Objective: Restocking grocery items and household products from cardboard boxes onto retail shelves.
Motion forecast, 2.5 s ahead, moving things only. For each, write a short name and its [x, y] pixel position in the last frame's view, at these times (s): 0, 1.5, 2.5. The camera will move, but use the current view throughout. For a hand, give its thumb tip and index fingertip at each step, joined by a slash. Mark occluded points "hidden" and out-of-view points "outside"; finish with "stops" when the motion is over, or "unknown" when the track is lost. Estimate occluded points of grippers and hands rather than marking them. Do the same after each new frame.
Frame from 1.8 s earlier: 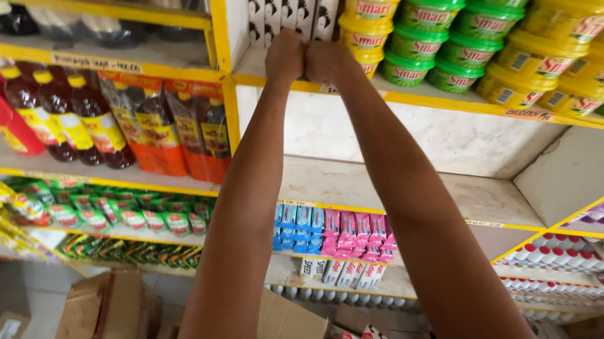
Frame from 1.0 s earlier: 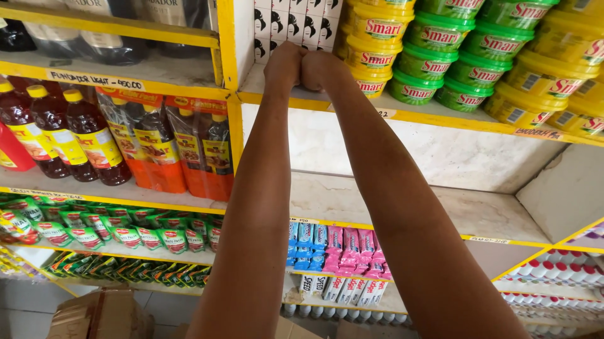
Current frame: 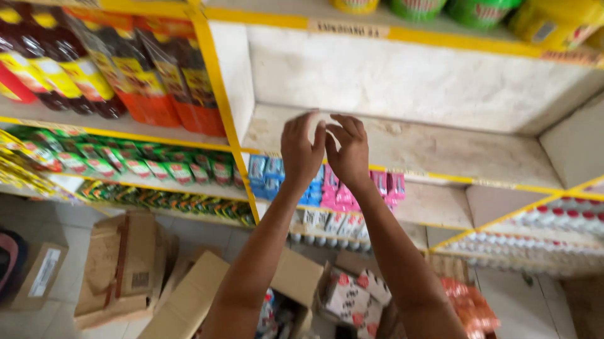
white soap multipack with red SAVE P30 label: [341, 294] [292, 314] [335, 287]
left hand: [321, 122]/[315, 110] [291, 320]/[281, 317] [327, 302]/[323, 300]
right hand: [328, 136]/[327, 125] [305, 320]/[305, 319] [349, 301]/[344, 297]

